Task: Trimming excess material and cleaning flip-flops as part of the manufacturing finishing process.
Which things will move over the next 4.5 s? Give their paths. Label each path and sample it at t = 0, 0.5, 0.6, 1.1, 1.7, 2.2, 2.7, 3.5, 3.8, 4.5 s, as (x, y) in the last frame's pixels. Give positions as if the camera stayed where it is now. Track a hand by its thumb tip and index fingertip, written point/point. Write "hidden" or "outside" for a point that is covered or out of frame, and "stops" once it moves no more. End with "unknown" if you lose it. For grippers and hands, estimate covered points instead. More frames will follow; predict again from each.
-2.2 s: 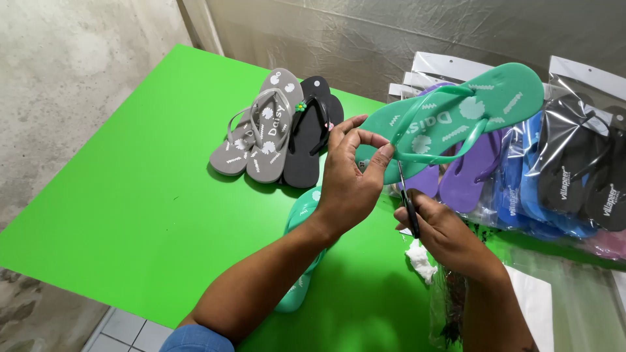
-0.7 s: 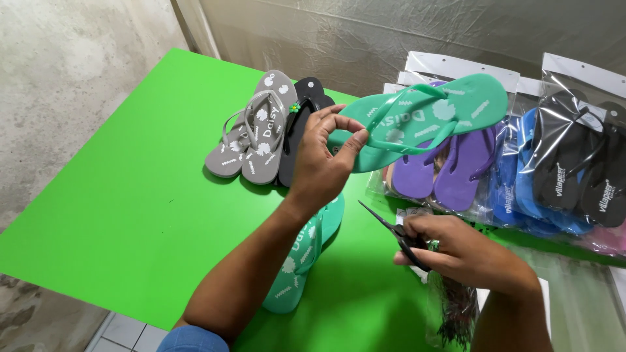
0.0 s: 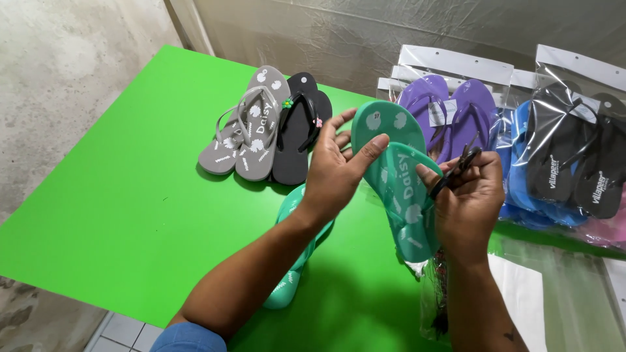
teal Daisy flip-flop: (399, 176) (351, 170) (349, 177) (344, 203) (338, 208) (335, 208) (334, 208) (335, 206) (334, 211) (358, 162)
black-handled scissors: (456, 170) (415, 211) (401, 214) (393, 207) (389, 205) (389, 207) (390, 211) (402, 227) (396, 217) (476, 166)
left hand: (382, 141)/(359, 111) (356, 123)/(355, 141) (358, 126)/(352, 147) (360, 137)/(323, 159) (344, 140)/(334, 161) (343, 140)/(336, 161) (350, 142)/(343, 160) (361, 143)/(333, 162) (361, 148)/(329, 163) (358, 122)/(364, 126)
right hand: (425, 170)/(459, 168) (407, 231)/(408, 249) (394, 235)/(410, 254) (389, 224)/(396, 253) (384, 214)/(401, 248) (385, 214)/(397, 250) (380, 228)/(403, 257) (397, 242)/(416, 262) (393, 227)/(405, 263) (436, 178)/(434, 174)

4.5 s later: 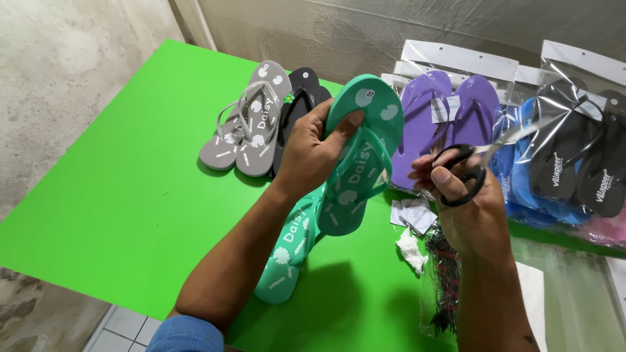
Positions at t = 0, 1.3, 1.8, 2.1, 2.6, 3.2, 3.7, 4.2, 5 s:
teal Daisy flip-flop: (358, 156) (378, 178) (335, 136) (345, 143) (345, 139) (384, 189) (391, 167) (410, 197) (399, 182)
black-handled scissors: (477, 161) (460, 179) (484, 169) (461, 171) (425, 175) (451, 175) (506, 169) (508, 175) (467, 205)
left hand: (358, 116)/(364, 120) (378, 134)/(376, 141) (296, 78)/(301, 87) (304, 82)/(310, 92) (295, 84)/(302, 78) (382, 133)/(391, 141) (406, 167)/(398, 142) (403, 177)/(418, 155) (407, 170)/(414, 151)
right hand: (437, 173)/(434, 169) (416, 166)/(458, 165) (478, 159)/(446, 158) (447, 159)/(420, 164) (394, 183)/(402, 174) (414, 172)/(442, 161) (482, 168)/(472, 169) (455, 185)/(472, 172) (443, 225)/(484, 219)

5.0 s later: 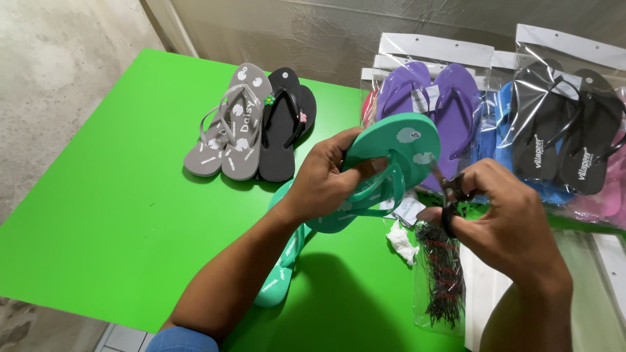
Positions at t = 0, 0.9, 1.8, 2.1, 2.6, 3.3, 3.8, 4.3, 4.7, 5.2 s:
teal Daisy flip-flop: (377, 176) (384, 179) (384, 176) (385, 177) (390, 213) (384, 217) (368, 254) (359, 258) (356, 260) (355, 266)
black-handled scissors: (447, 194) (440, 203) (435, 201) (437, 202) hidden hidden (440, 176) (417, 236) (407, 254) (401, 273)
left hand: (383, 163)/(390, 144) (388, 174)/(393, 162) (388, 169)/(392, 156) (389, 169)/(392, 159) (384, 190)/(397, 175) (400, 189)/(401, 181) (349, 202)/(356, 203) (343, 210)/(348, 204) (341, 215)/(347, 202) (347, 222)/(349, 204)
right hand: (425, 215)/(464, 206) (451, 221)/(469, 208) (444, 221)/(460, 218) (446, 222)/(465, 215) (433, 187)/(451, 208) (417, 194)/(416, 199) (425, 175)/(425, 199) (409, 252)/(425, 261) (400, 267)/(415, 278) (401, 281)/(420, 285)

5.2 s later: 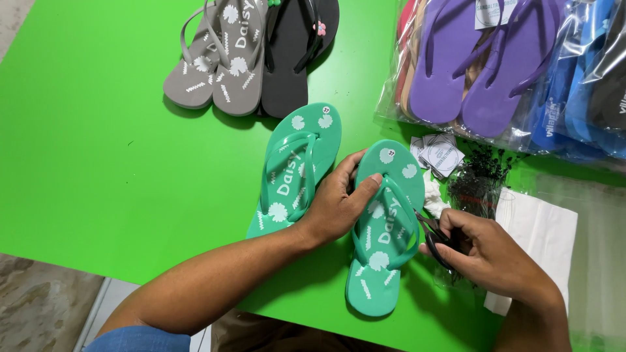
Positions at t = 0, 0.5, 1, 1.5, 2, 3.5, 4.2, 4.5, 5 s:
teal Daisy flip-flop: (383, 227) (385, 233) (390, 226) (386, 216) (382, 215) (386, 219) (392, 216) (399, 217) (404, 226)
black-handled scissors: (431, 233) (434, 241) (438, 238) (437, 234) (433, 231) (456, 200) (456, 217) (469, 207) (484, 214)
left hand: (378, 176)/(379, 152) (386, 182)/(385, 154) (390, 195)/(369, 167) (385, 202)/(378, 198) (376, 201)/(368, 189) (388, 185)/(379, 174) (378, 186)/(380, 152) (388, 200)/(378, 151) (384, 179)/(389, 173)
right hand: (431, 241)/(453, 248) (429, 242)/(453, 248) (434, 237)/(458, 246) (426, 234)/(453, 244) (422, 231)/(444, 243) (418, 212)/(441, 204) (416, 222)/(437, 212) (424, 217)/(447, 214) (435, 226)/(447, 224)

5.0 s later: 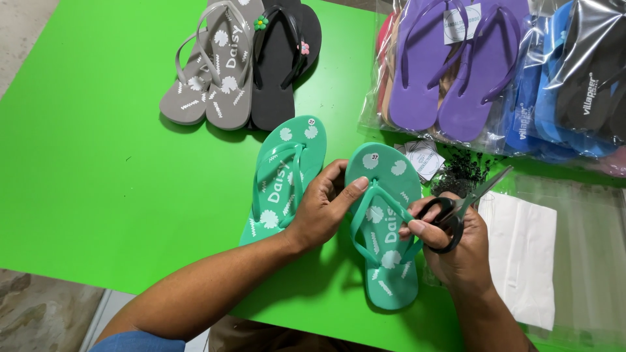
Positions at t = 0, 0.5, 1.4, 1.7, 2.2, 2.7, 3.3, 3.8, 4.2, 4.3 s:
teal Daisy flip-flop: (385, 225) (386, 223) (389, 221) (406, 195) (403, 149) (380, 138) (438, 118) (449, 157) (460, 70) (433, 6)
black-handled scissors: (459, 210) (458, 207) (466, 204) (501, 170) (498, 124) (468, 123) (551, 106) (555, 123) (523, 139) (509, 146)
left hand: (364, 181)/(369, 176) (371, 188)/(375, 165) (385, 223)/(385, 166) (404, 156)/(422, 125) (412, 129)/(422, 114) (387, 93)/(388, 86) (386, 97)/(379, 75) (369, 128)/(385, 95) (359, 94)/(380, 91) (341, 70)/(361, 60)
right hand: (415, 224)/(427, 222) (413, 218)/(429, 219) (418, 216)/(428, 221) (442, 180)/(461, 178) (442, 137)/(464, 143) (466, 145)/(486, 157) (499, 122)/(543, 102) (511, 140)/(565, 104) unknown

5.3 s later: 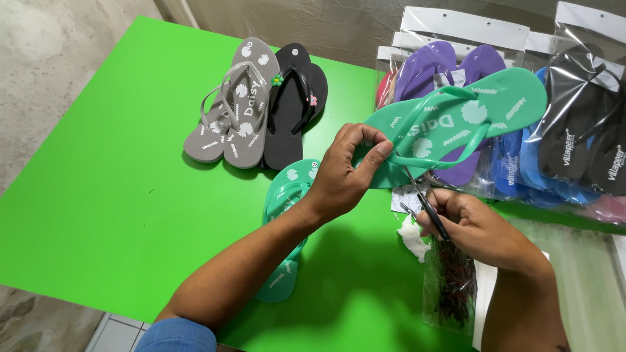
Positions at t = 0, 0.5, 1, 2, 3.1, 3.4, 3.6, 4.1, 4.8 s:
teal Daisy flip-flop: (445, 125) (441, 123) (423, 107) (416, 106) (439, 129) (431, 138) (428, 136) (422, 144) (420, 144)
black-handled scissors: (426, 205) (423, 204) (398, 194) (391, 190) (473, 166) (477, 166) (478, 163) stops
left hand: (386, 146)/(386, 148) (384, 146)/(383, 150) (370, 138)/(369, 144) (366, 145)/(365, 150) (393, 161)/(389, 156) (378, 157)/(368, 131) (379, 161)/(370, 133) (392, 161)/(376, 136) (398, 176)/(408, 133)
right hand: (417, 215)/(433, 226) (413, 218)/(430, 229) (390, 204)/(398, 231) (387, 201)/(391, 228) (420, 174)/(448, 167) (423, 174)/(449, 164) (425, 174)/(449, 163) (437, 172)/(453, 167) (436, 174)/(455, 166)

